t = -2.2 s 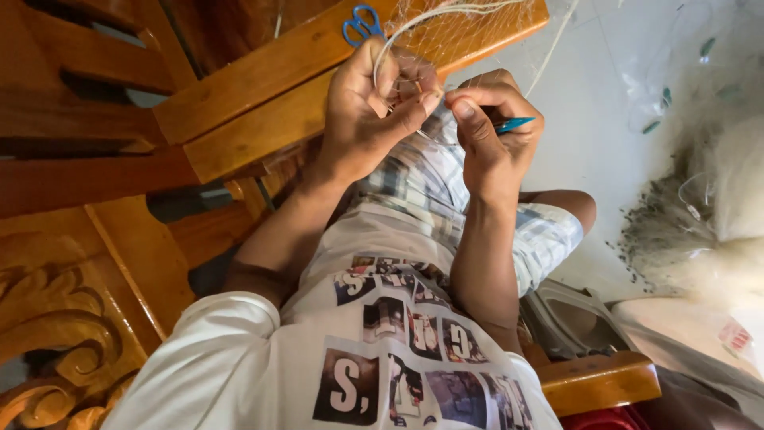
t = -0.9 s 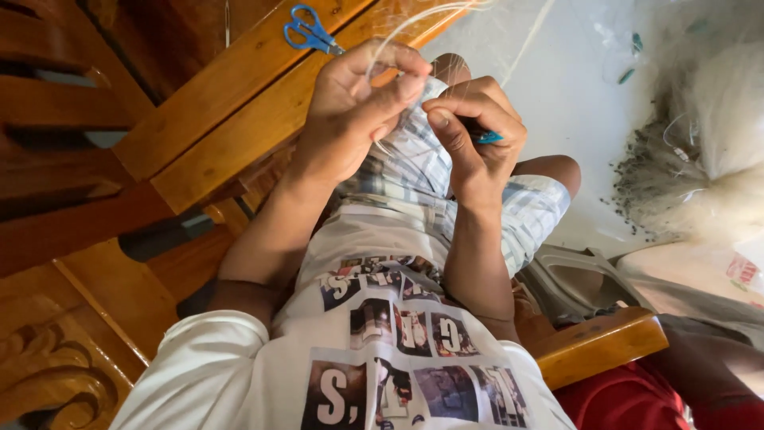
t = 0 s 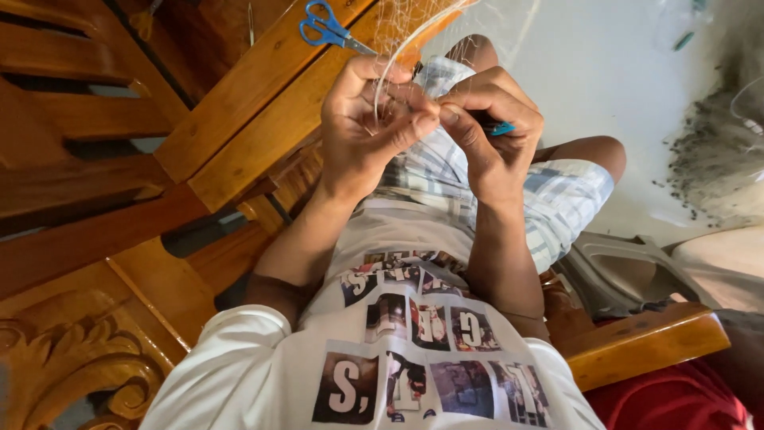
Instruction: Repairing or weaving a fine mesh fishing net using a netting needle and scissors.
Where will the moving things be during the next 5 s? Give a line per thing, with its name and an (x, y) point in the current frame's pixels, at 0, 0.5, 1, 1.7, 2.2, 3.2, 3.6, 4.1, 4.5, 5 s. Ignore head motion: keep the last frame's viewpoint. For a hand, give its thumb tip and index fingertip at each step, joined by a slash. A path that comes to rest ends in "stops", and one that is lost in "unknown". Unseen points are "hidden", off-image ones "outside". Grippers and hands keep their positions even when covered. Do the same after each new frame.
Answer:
teal netting needle: (494, 128) (574, 107) (584, 132) (490, 148) (552, 149) (518, 183) (482, 170) (539, 97) (527, 132) (508, 154)
fine mesh fishing net with white cord: (406, 42) (422, 57) (430, 65) (390, 34) (395, 41) (396, 61) (401, 55) (416, 29) (411, 41) (401, 62)
left hand: (432, 120)/(407, 83) (417, 124)/(397, 88) (418, 155)/(418, 156) (398, 115)/(398, 106) (409, 113)/(411, 112) (404, 135)/(402, 125) (403, 126)/(402, 115) (400, 119)/(398, 41) (405, 132)/(407, 99) (394, 130)/(396, 116)
right hand: (441, 106)/(442, 108) (536, 115)/(549, 74) (503, 184)/(503, 146) (431, 125)/(431, 125) (491, 118)/(499, 119) (445, 155)/(478, 125) (416, 118)/(422, 113) (468, 85)/(469, 80) (457, 108)/(461, 107) (441, 131)/(444, 121)

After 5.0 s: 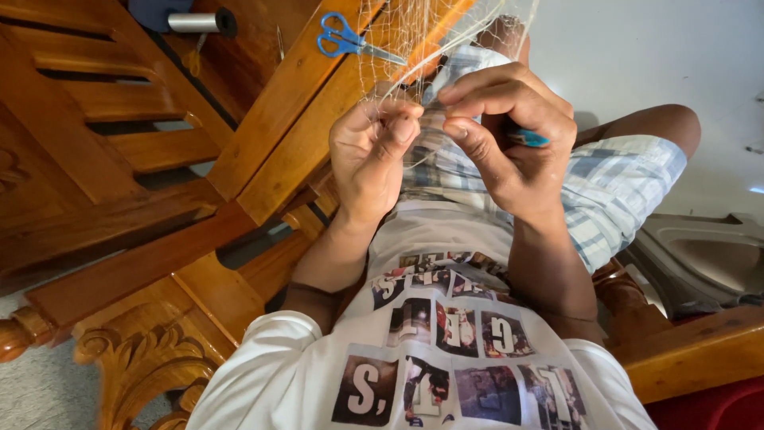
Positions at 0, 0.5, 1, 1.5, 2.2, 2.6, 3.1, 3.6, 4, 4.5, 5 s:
teal netting needle: (525, 137) (450, 102) (447, 86) (452, 94) (332, 280) (429, 117) (699, 251) (481, 292) (451, 314) (488, 278) (444, 115)
fine mesh fishing net with white cord: (403, 57) (387, 59) (388, 50) (398, 52) (390, 37) (394, 41) (405, 50) (399, 73) (401, 80) (394, 75) (403, 64)
left hand: (408, 126)/(409, 112) (398, 127)/(399, 114) (399, 113)/(402, 101) (413, 123)/(412, 108) (398, 109)/(401, 97) (401, 111)/(400, 99) (411, 120)/(415, 117) (403, 138)/(412, 132) (410, 153)/(409, 150) (393, 133)/(392, 142) (374, 106)/(393, 135)
right hand: (449, 122)/(452, 111) (433, 108)/(440, 83) (434, 76)/(443, 77) (457, 81)/(456, 94) (343, 260)/(331, 262) (414, 130)/(465, 66) (674, 281)/(613, 228) (462, 268)/(437, 255) (407, 271)/(401, 252) (442, 299)/(427, 236) (439, 107)/(441, 100)

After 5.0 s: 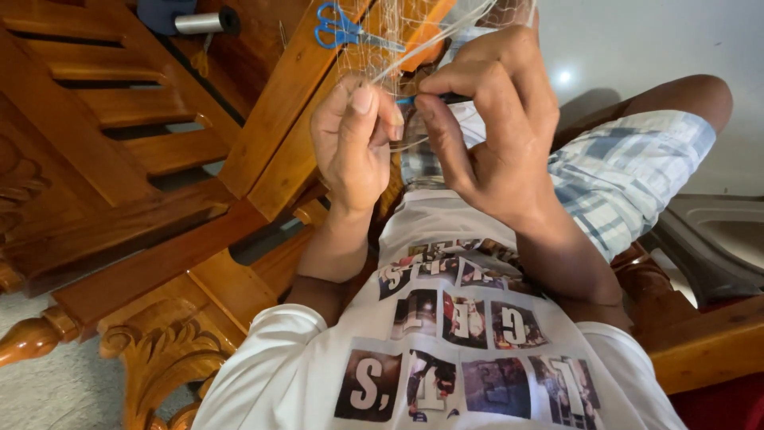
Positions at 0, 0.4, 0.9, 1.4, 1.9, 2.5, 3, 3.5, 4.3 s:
teal netting needle: (436, 99) (438, 103) (437, 106) (405, 122) (368, 310) (407, 236) (609, 131) (411, 103) (376, 189)
fine mesh fishing net with white cord: (394, 48) (400, 47) (397, 53) (400, 47) (402, 18) (382, 31) (362, 55) (363, 65) (399, 35)
left hand: (366, 94)/(389, 123) (372, 92)/(395, 126) (372, 95)/(396, 136) (374, 97)/(378, 137) (359, 74)/(394, 105) (349, 83)/(381, 95) (352, 95)/(371, 98) (362, 105)/(382, 100) (370, 114)/(398, 93)
right hand: (430, 91)/(432, 83) (440, 97)/(440, 89) (432, 100)/(436, 94) (403, 130)/(405, 103) (349, 275)/(332, 302) (419, 207)/(389, 194) (575, 129)/(555, 98) (425, 81)/(439, 87) (402, 198)/(405, 185)

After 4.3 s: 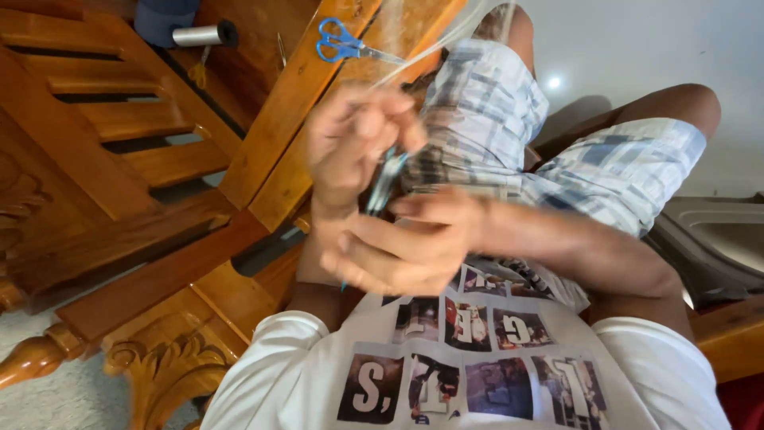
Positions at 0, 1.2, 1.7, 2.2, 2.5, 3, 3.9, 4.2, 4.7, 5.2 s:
teal netting needle: (380, 197) (389, 196) (351, 218) (412, 173) (365, 232) (362, 380) (449, 128) (472, 140) (513, 143) (611, 106)
fine mesh fishing net with white cord: (406, 48) (403, 49) (390, 42) (389, 45) (396, 44) (384, 55) (396, 73) (402, 77) (399, 75) (393, 87)
left hand: (379, 124)/(404, 104) (403, 116)/(406, 108) (389, 119)/(383, 99) (388, 109)/(394, 92) (393, 105)/(406, 90) (402, 137)/(391, 97) (397, 114)/(404, 122) (427, 138)/(415, 117) (432, 124)/(423, 84) (429, 120)/(422, 85)
right hand: (405, 205)/(407, 193) (395, 185)/(422, 169) (376, 143)/(358, 160) (423, 161)/(401, 164) (363, 209)/(360, 202) (352, 376)/(357, 362) (446, 123)/(447, 122) (515, 122)/(519, 124) (467, 151)/(465, 147) (574, 120)/(536, 104)

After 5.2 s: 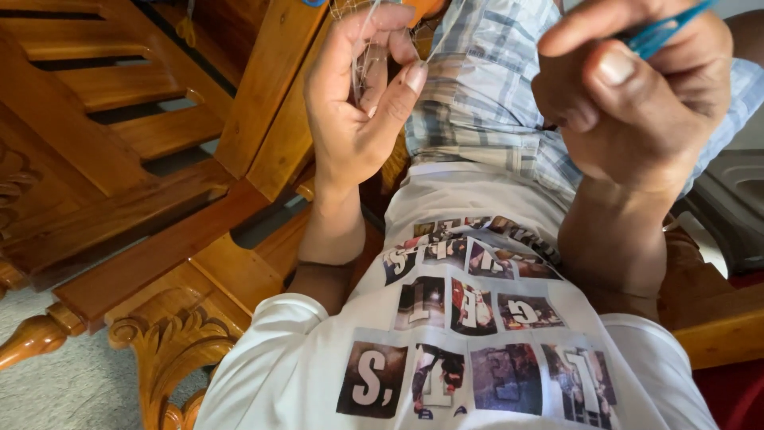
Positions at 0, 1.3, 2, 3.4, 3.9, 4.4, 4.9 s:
teal netting needle: (654, 36) (480, 106) (431, 70) (645, 265) (443, 107) (524, 114) (604, 120)
fine mesh fishing net with white cord: (370, 24) (409, 38) (449, 3) outside outside outside (406, 23)
left hand: (417, 66)/(407, 20) (386, 124)/(446, 89) (364, 113)/(473, 55) (437, 54)/(475, 2) (425, 128)/(446, 36) (477, 95)/(466, 52) (423, 92)/(426, 67)
right hand: (601, 57)/(553, 38) (466, 90)/(488, 90) (438, 74)/(439, 63) (725, 344)/(721, 309) (464, 106)/(470, 96) (570, 130)/(554, 119) (550, 130)/(548, 118)

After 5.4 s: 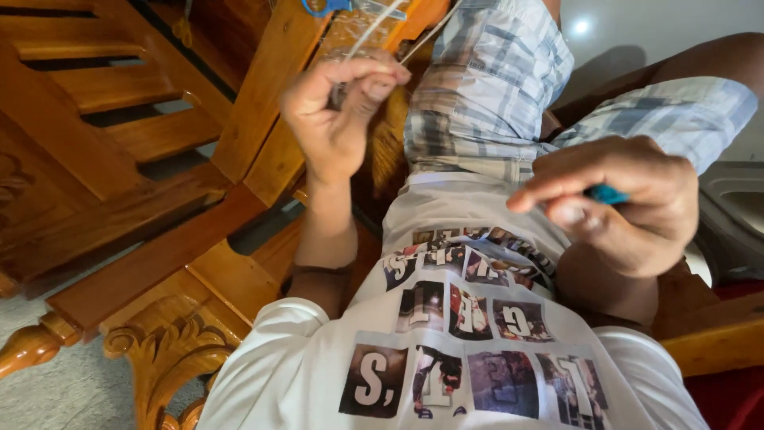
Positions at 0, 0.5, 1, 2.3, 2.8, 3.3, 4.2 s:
teal netting needle: (604, 193) (558, 99) (427, 19) (681, 67) (560, 93) (585, 81) (558, 100)
blue-handled scissors: (337, 4) (337, 4) (358, 5) (618, 121) (538, 92) (534, 101) (515, 118)
fine mesh fishing net with white cord: (372, 30) (322, 15) (314, 13) (428, 30) (425, 48) (423, 55) (425, 63)
left hand: (383, 75)/(384, 72) (344, 70)/(351, 61) (327, 60)/(332, 26) (465, 79)/(461, 49) (465, 100)/(461, 64) (465, 102)/(459, 68) (468, 111)/(460, 83)
right hand: (566, 211)/(532, 201) (517, 102)/(491, 103) (390, 8)/(419, 6) (655, 49)/(604, 75) (482, 80)/(501, 79) (491, 71)/(509, 69) (476, 104)/(491, 104)

